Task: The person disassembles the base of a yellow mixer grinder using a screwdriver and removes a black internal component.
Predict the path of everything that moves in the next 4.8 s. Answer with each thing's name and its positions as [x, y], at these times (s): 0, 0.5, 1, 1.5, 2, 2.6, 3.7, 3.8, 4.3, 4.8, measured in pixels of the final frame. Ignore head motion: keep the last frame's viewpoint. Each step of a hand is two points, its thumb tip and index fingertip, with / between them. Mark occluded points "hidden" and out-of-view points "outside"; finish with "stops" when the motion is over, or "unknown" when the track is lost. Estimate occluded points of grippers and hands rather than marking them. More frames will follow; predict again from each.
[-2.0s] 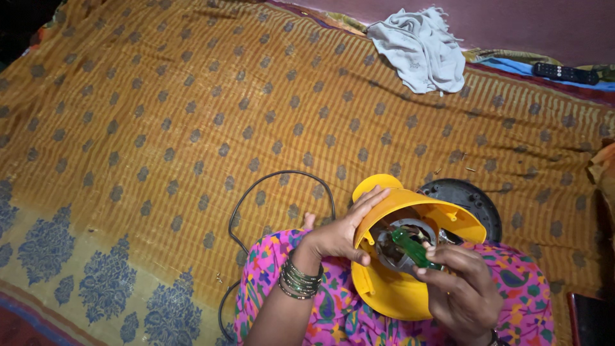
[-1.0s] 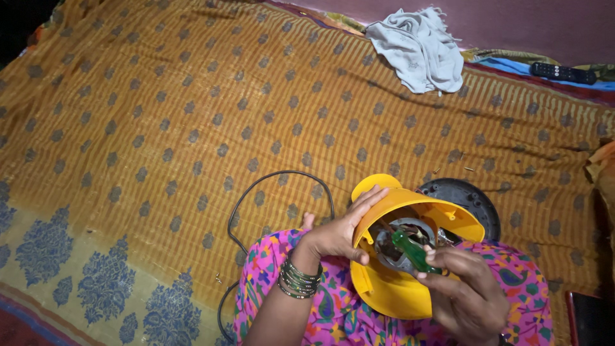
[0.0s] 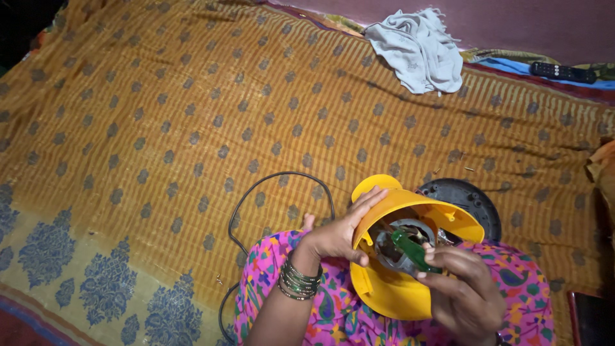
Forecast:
green-handled screwdriver: [411, 250] [412, 250] [412, 250] [411, 248] [416, 247] [414, 244] [418, 242] [421, 241] [425, 239] [426, 232]
right hand: [425, 267]/[425, 272] [423, 272]/[426, 272] [423, 271]/[428, 273] [425, 266]/[425, 269] [427, 267]/[429, 267] [431, 262]/[428, 261] [432, 263]/[435, 260] [428, 259]/[439, 256] [432, 255]/[447, 252] [439, 244]/[454, 238]

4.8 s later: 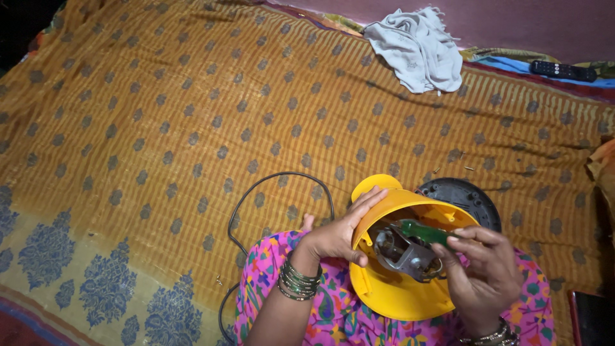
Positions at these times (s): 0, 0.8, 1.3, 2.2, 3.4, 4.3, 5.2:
right hand: [438, 245]/[454, 239] [440, 252]/[456, 250] [436, 252]/[451, 249] [434, 256]/[449, 254] [438, 256]/[453, 254] [430, 259]/[444, 254] [433, 258]/[448, 254]

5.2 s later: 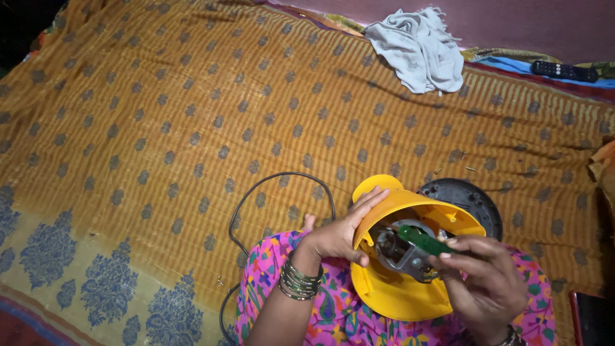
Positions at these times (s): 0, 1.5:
right hand: [434, 258]/[448, 254] [448, 252]/[460, 249]

